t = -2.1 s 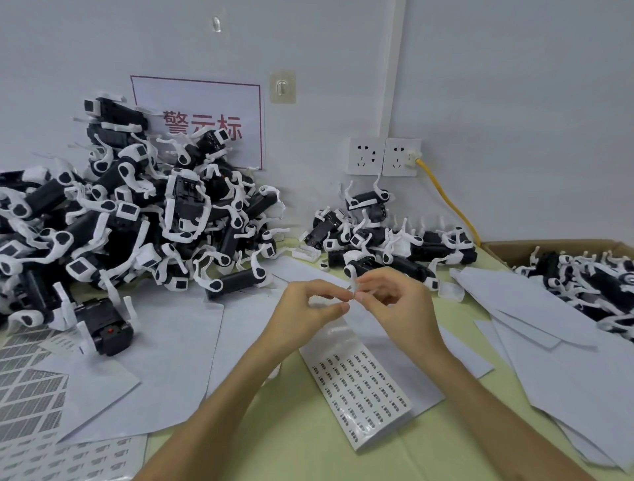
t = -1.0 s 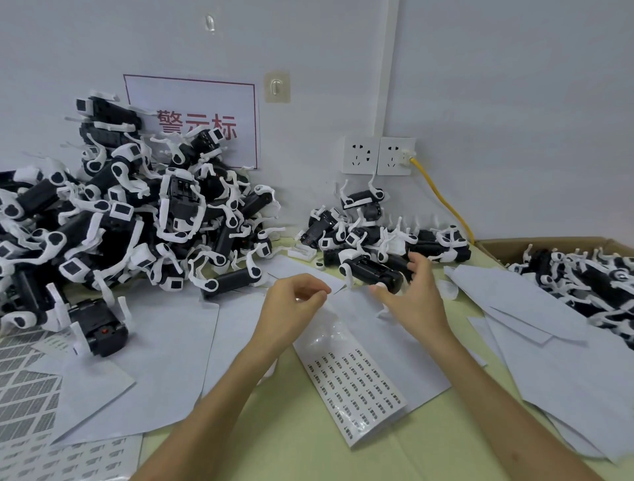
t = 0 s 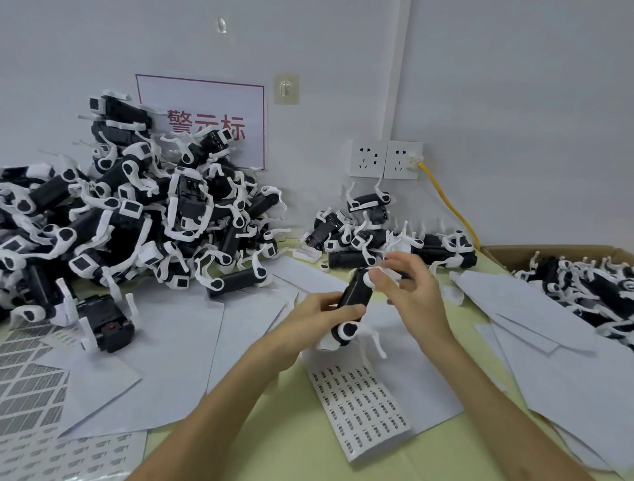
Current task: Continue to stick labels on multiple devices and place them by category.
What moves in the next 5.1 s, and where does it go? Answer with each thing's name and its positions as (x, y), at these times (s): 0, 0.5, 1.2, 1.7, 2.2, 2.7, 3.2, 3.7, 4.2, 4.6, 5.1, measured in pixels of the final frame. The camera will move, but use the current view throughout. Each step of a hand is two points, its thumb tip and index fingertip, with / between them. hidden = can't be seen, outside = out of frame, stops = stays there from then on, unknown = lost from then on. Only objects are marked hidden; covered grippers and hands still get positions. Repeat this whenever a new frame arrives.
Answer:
black and white robot dog toy: (354, 303) (341, 298) (345, 306) (345, 308) (346, 309) (351, 309) (353, 312) (353, 310) (349, 305) (348, 308) (457, 212)
small label sticker: (336, 271) (360, 288) (355, 293) (355, 293) (355, 294) (358, 294) (361, 294) (364, 294) (356, 288) (362, 290) hidden
left hand: (361, 307)/(363, 304) (357, 299)/(351, 289) (369, 313)/(352, 294) (371, 311)/(352, 292) (371, 313)/(354, 296) (370, 321)/(367, 300) (371, 321)/(374, 308) (372, 316)/(371, 308) (369, 304)/(364, 302) (356, 278)/(367, 314) (299, 263)/(329, 285)
right hand: (366, 270)/(382, 255) (359, 287)/(362, 291) (356, 291)/(356, 298) (356, 291)/(357, 296) (354, 292)/(370, 306) (356, 294)/(359, 303) (361, 296)/(372, 310) (364, 290)/(381, 308) (362, 295)/(376, 310) (388, 272)/(369, 265) (480, 244)/(450, 247)

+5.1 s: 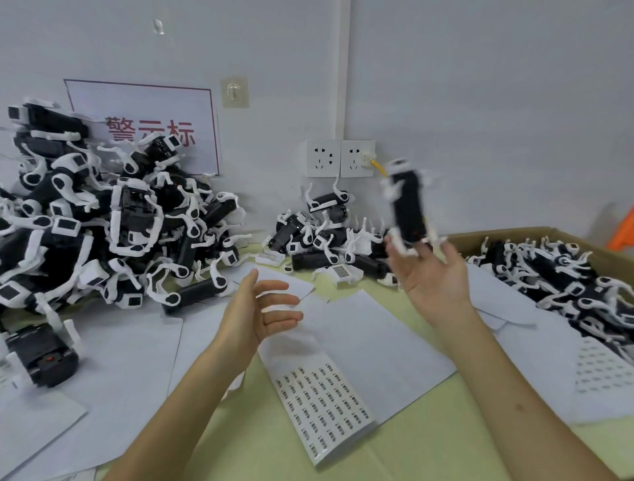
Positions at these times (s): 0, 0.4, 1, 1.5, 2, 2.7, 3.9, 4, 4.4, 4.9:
black and white robot dog toy: (42, 354) (42, 354) (55, 348) (65, 344) (300, 268) (327, 262) (236, 289) (237, 286) (267, 291) (245, 274)
partly used folded label sheet: (352, 369) (352, 369) (352, 369) (352, 369) (352, 369) (352, 369) (352, 369) (343, 365) (343, 349) (351, 313)
left hand: (258, 269)/(290, 288) (279, 281)/(299, 300) (135, 334)/(103, 294) (74, 353)/(80, 329) (297, 286)/(299, 261) (279, 279)/(273, 267) (248, 266)/(256, 277) (249, 266)/(256, 276) (287, 280)/(296, 293) (264, 263)/(270, 278)
right hand: (429, 235)/(403, 240) (401, 250)/(382, 250) (339, 286)/(327, 297) (335, 292)/(325, 302) (328, 278)/(302, 290) (325, 291)/(341, 255) (306, 344)/(296, 310) (312, 330)/(301, 302) (310, 328)/(316, 281) (378, 258)/(379, 254)

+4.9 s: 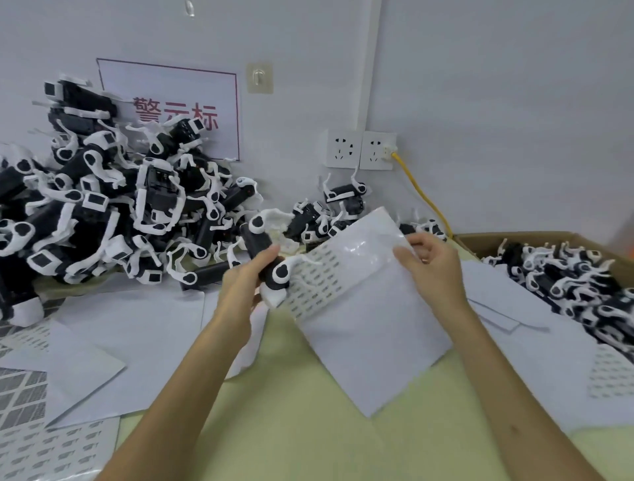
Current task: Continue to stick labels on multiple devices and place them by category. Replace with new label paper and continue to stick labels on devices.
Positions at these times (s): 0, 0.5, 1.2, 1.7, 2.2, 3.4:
black and white robot dog toy: (266, 256) (242, 261) (228, 263) (190, 244) (158, 173) (103, 320)
partly used folded label sheet: (365, 303) (499, 240) (483, 312) stops
full label sheet: (35, 422) (35, 422) (35, 422) (35, 422) outside outside
left hand: (283, 248)/(287, 263) (247, 245)/(255, 254) (230, 244)/(243, 256) (195, 226)/(213, 243) (200, 174)/(195, 198) (124, 308)/(128, 324)
right hand: (395, 251)/(396, 247) (493, 250)/(471, 231) (287, 296)/(305, 264) (223, 334)/(215, 295) outside/(47, 478) outside

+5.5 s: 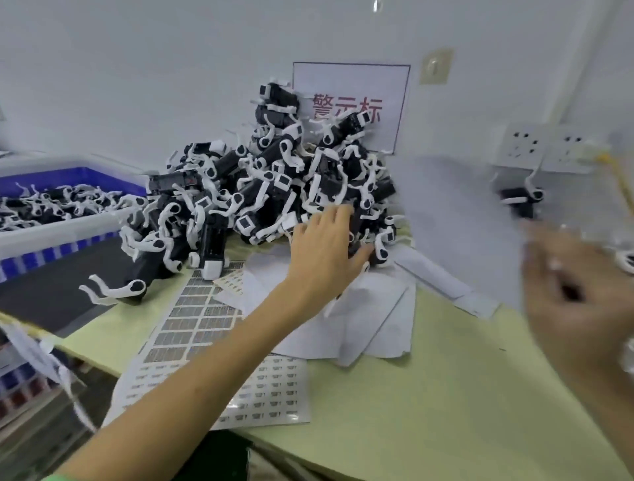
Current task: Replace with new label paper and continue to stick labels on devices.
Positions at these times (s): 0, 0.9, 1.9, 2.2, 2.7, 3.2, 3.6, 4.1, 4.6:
black and white robot dog toy: (349, 248) (360, 279) stops
full label sheet: (464, 226) (470, 258) (484, 292) (489, 299) (474, 299) (468, 293) (466, 288) stops
left hand: (375, 239)/(349, 221) (415, 252)/(396, 201) (444, 277)/(444, 273) (458, 285)/(463, 278) (442, 273)/(446, 272) (439, 278)/(440, 275) (434, 276)/(438, 275) (449, 287)/(449, 283) (455, 287)/(456, 286)
right hand: (514, 268)/(505, 253) (524, 275)/(548, 226) (474, 290)/(476, 276) (478, 290)/(479, 290) (482, 287)/(483, 284) (484, 290)/(492, 293) (483, 291)/(488, 293) (481, 295)/(485, 297) (475, 292)/(477, 295)

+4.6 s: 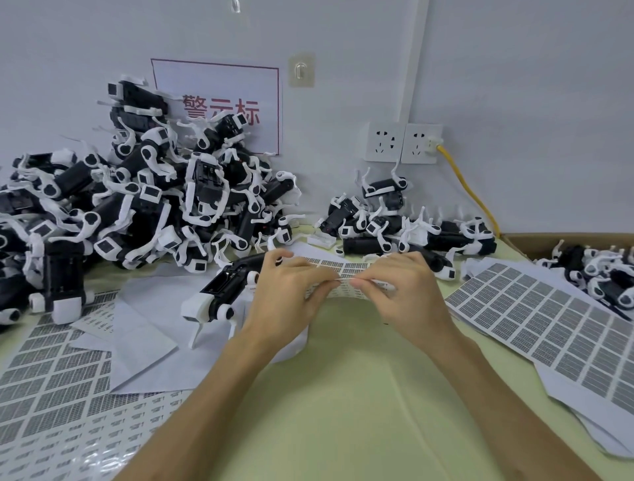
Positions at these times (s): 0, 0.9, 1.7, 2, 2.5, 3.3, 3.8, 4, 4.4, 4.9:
full label sheet: (346, 276) (346, 267) (364, 304) (358, 304) (392, 327) (367, 293) (368, 310) (368, 312) (364, 309) (360, 306)
left hand: (335, 278)/(336, 276) (313, 249)/(298, 229) (307, 256)/(333, 255) (287, 252)/(295, 223) (337, 310)/(344, 306) (335, 286)/(346, 279) (339, 279)/(352, 286) (339, 277)/(344, 290) (340, 271)/(354, 284) (330, 270)/(343, 278)
right hand: (352, 279)/(355, 281) (399, 237)/(398, 244) (421, 232)/(390, 239) (405, 268)/(403, 262) (408, 266)/(402, 245) (343, 288)/(346, 268) (350, 282)/(348, 272) (352, 282)/(351, 275) (352, 281)/(354, 268) (352, 290)/(343, 278)

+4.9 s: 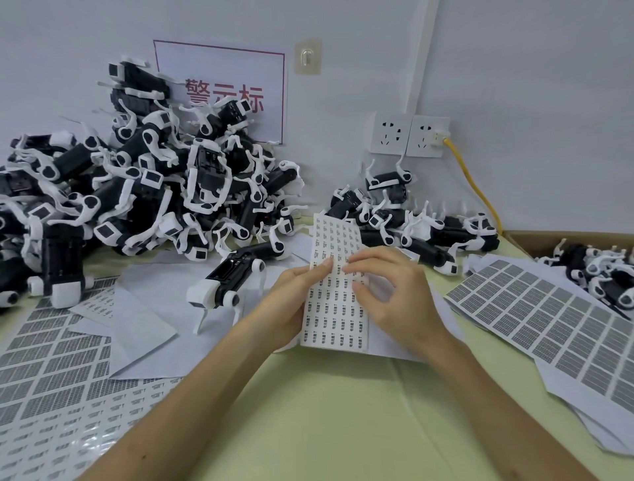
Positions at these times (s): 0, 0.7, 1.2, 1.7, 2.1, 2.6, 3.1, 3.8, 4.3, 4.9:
black and white robot dog toy: (226, 279) (226, 279) (226, 279) (223, 273) (211, 279) (322, 271) (332, 278) (347, 277) (355, 278) (356, 280)
full label sheet: (363, 298) (377, 323) stops
small label sticker: (344, 268) (358, 267) (359, 263) (370, 253) (369, 253) (384, 242) (358, 262) stops
left hand: (333, 261)/(346, 269) (343, 271)/(353, 267) (346, 274)/(356, 266) (261, 243)/(242, 224) (253, 262)/(236, 257) (304, 231)/(341, 254) (323, 235)/(330, 250) (344, 285)/(332, 233) (358, 290)/(340, 228) (358, 295)/(346, 232)
right hand: (355, 282)/(346, 270) (364, 266)/(355, 249) (361, 264)/(361, 261) (371, 258)/(371, 263) (369, 259)/(367, 259) (386, 245)/(383, 246) (359, 265)/(357, 269) (360, 262)/(356, 267) (361, 260)/(360, 267) (362, 262)/(362, 269)

